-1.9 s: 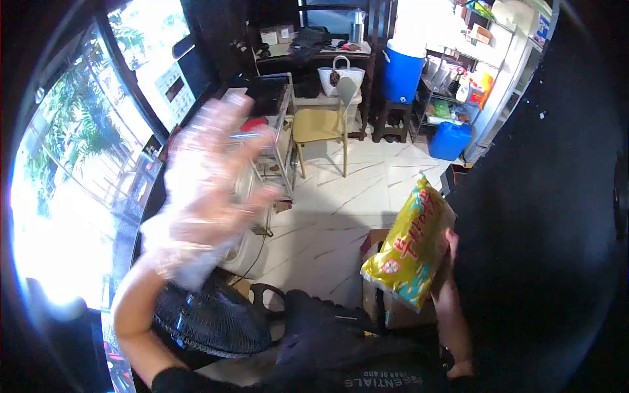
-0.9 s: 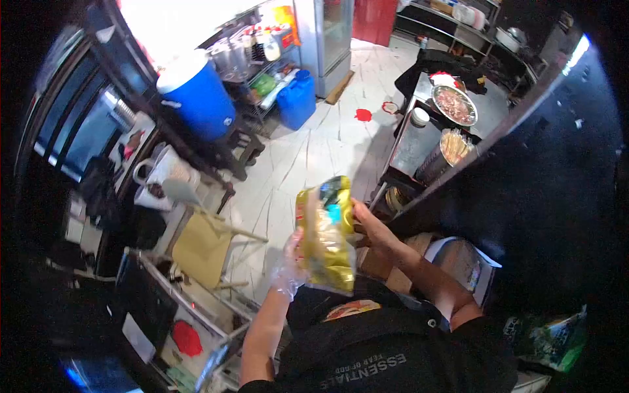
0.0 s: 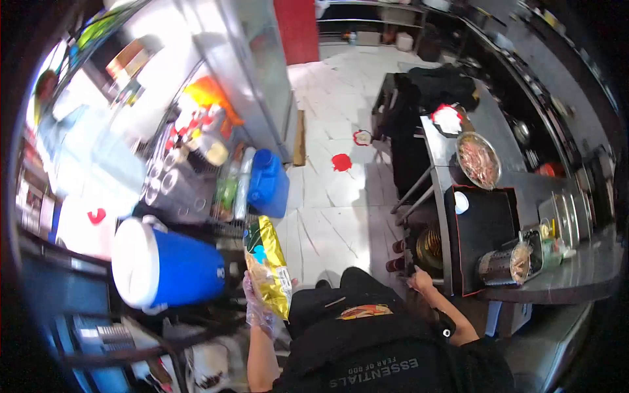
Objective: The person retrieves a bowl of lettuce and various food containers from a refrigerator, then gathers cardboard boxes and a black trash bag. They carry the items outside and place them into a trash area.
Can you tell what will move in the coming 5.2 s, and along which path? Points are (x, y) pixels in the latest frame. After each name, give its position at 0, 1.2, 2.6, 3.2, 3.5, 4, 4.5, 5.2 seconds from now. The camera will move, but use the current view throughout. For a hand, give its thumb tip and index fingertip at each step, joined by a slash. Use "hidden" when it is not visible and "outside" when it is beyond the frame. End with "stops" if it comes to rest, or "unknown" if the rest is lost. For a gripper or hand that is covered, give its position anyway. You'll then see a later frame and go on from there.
yellow food bag: (267, 265) (309, 43) outside outside outside outside hidden hidden
scissors: hidden hidden outside outside (360, 4) hidden hidden hidden
left hand: (243, 274)/(262, 258) (291, 51)/(301, 56) (331, 6)/(334, 9) outside outside outside (368, 32)/(368, 36) (376, 45)/(376, 49)
right hand: (405, 279)/(409, 270) outside outside outside (363, 3)/(361, 1) outside (343, 9)/(338, 7) (321, 27)/(317, 27)

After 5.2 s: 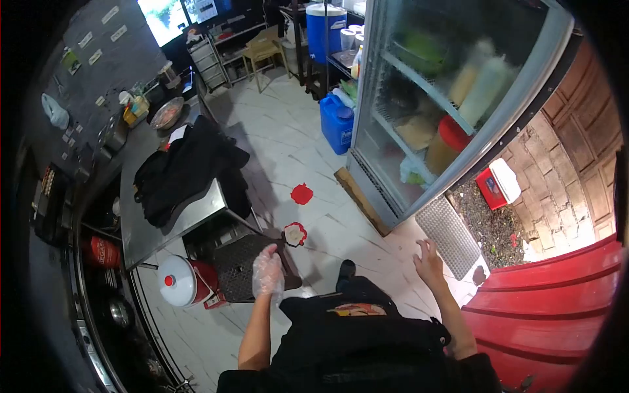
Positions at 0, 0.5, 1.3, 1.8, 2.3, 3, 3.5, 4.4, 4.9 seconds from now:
glass refrigerator door: (442, 98) (442, 98) (442, 98) (462, 79) (461, 83) (372, 141) (395, 240) (419, 284) (390, 304)
left hand: (275, 252)/(274, 244) (263, 189)/(261, 186) (267, 96)/(268, 93) (278, 69)/(279, 71) (298, 44)/(302, 44) (338, 66)/(345, 70) (376, 104)/(382, 104) (409, 46)/(412, 53) (373, 84)/(382, 93)
right hand: (416, 254)/(419, 241) (398, 195)/(397, 186) (354, 70)/(354, 57) (363, 38)/(366, 37) (349, 41)/(352, 41) (301, 71)/(285, 55) (301, 149)/(297, 163) (299, 191)/(298, 208) (297, 222)/(297, 236)

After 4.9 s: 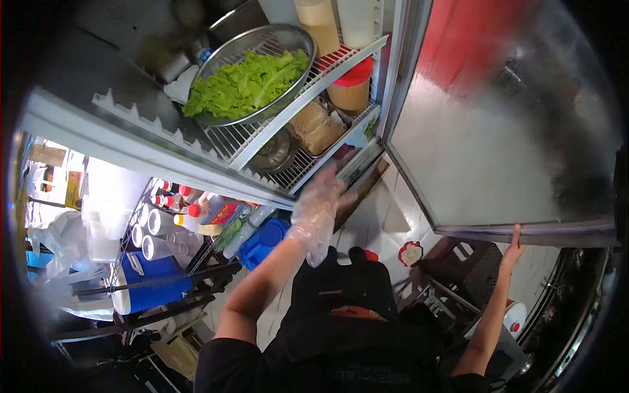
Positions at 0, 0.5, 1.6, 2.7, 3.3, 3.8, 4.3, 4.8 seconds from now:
glass refrigerator door: (506, 138) (468, 146) (481, 87) stops
round metal lid: (272, 151) (280, 144) (321, 159) (291, 143) (281, 148) (279, 143) (288, 170) (288, 170)
left hand: (335, 180)/(333, 167) (288, 161)/(277, 141) (324, 186)/(323, 162) (297, 164)/(285, 143) (284, 163)/(272, 144) (296, 156)/(281, 136) (363, 227)/(366, 208) (425, 335)/(445, 317)
right hand: (518, 225)/(517, 222) (525, 218)/(530, 218) (399, 225)/(407, 217) (338, 131)/(348, 134) (334, 138)/(345, 137) (353, 227)/(357, 221) (384, 292)/(394, 286) outside

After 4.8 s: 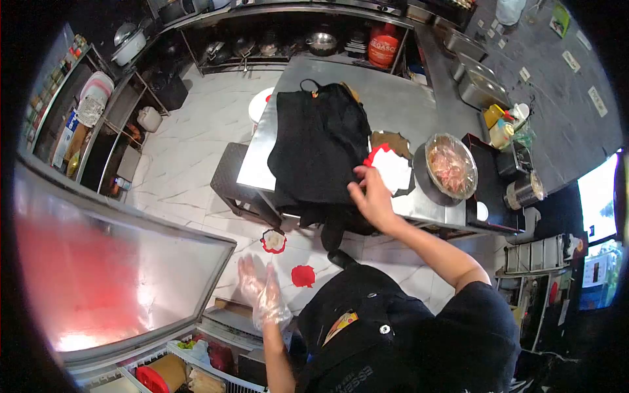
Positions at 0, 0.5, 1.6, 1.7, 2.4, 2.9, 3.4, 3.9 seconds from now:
black aprons: (319, 147) (321, 144) (302, 209) (300, 233) outside outside outside hidden
black bag with straps: hidden hidden hidden hidden outside outside outside (546, 386)
left hand: (272, 265)/(247, 256) (338, 154)/(287, 147) (293, 185)/(269, 192) (293, 219)/(264, 226) outside (529, 381)/(529, 379) outside (542, 375)/(542, 373)
right hand: (353, 184)/(359, 169) (328, 111)/(339, 108) (291, 177)/(286, 181) (290, 208)/(285, 210) outside outside unknown

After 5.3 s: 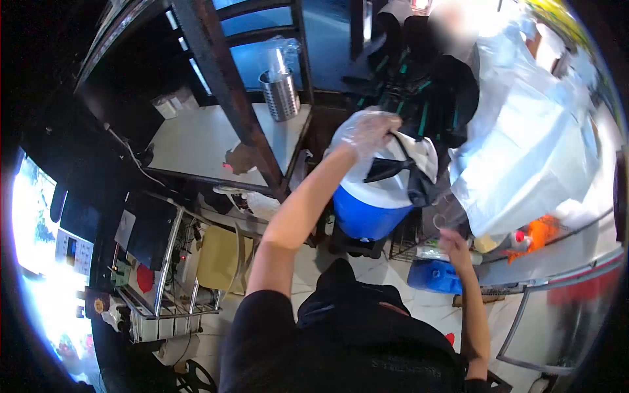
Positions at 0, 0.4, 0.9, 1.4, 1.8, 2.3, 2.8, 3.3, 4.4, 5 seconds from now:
black bag with straps: (413, 108) (420, 85) (409, 84) (411, 76) (398, 76) (404, 69) hidden hidden hidden hidden
left hand: (386, 138)/(390, 129) (405, 107)/(407, 106) (401, 79)/(401, 82) (411, 64)/(410, 70) (408, 63)/(411, 69) (409, 50)/(411, 56) (425, 41)/(411, 21) (540, 347)/(561, 313) (563, 299)/(568, 295) (589, 268)/(593, 265)
right hand: (442, 238)/(442, 228) (425, 297)/(430, 292) (390, 354)/(393, 352) (342, 369)/(339, 368) outside outside outside outside (526, 387)/(531, 385) (577, 331)/(580, 325)

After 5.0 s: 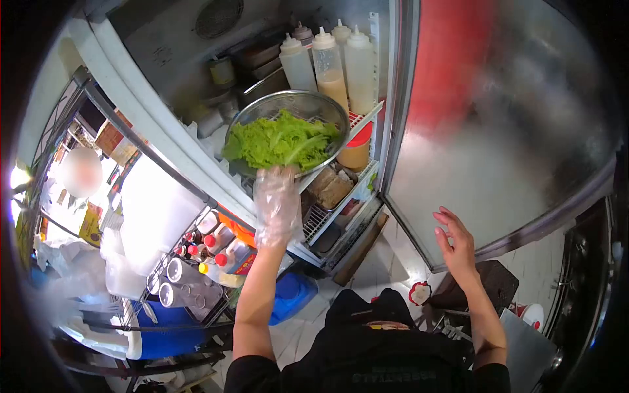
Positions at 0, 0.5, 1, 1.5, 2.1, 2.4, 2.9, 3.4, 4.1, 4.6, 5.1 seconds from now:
metal colander of lettuce: (287, 136) (346, 220) (388, 259) (455, 307) (519, 390) hidden hidden hidden hidden hidden hidden
left hand: (293, 179)/(292, 167) (322, 274)/(324, 268) (310, 250)/(324, 232) (426, 254)/(442, 251) (520, 326)/(532, 316) (447, 258)/(452, 245) (358, 188)/(358, 182) (328, 177)/(327, 189) unknown
right hand: (438, 228)/(437, 212) (417, 251)/(410, 229) (419, 308)/(440, 279) (453, 350)/(474, 330) outside (494, 380)/(496, 379) (467, 269)/(461, 261) (428, 214)/(421, 208) unknown

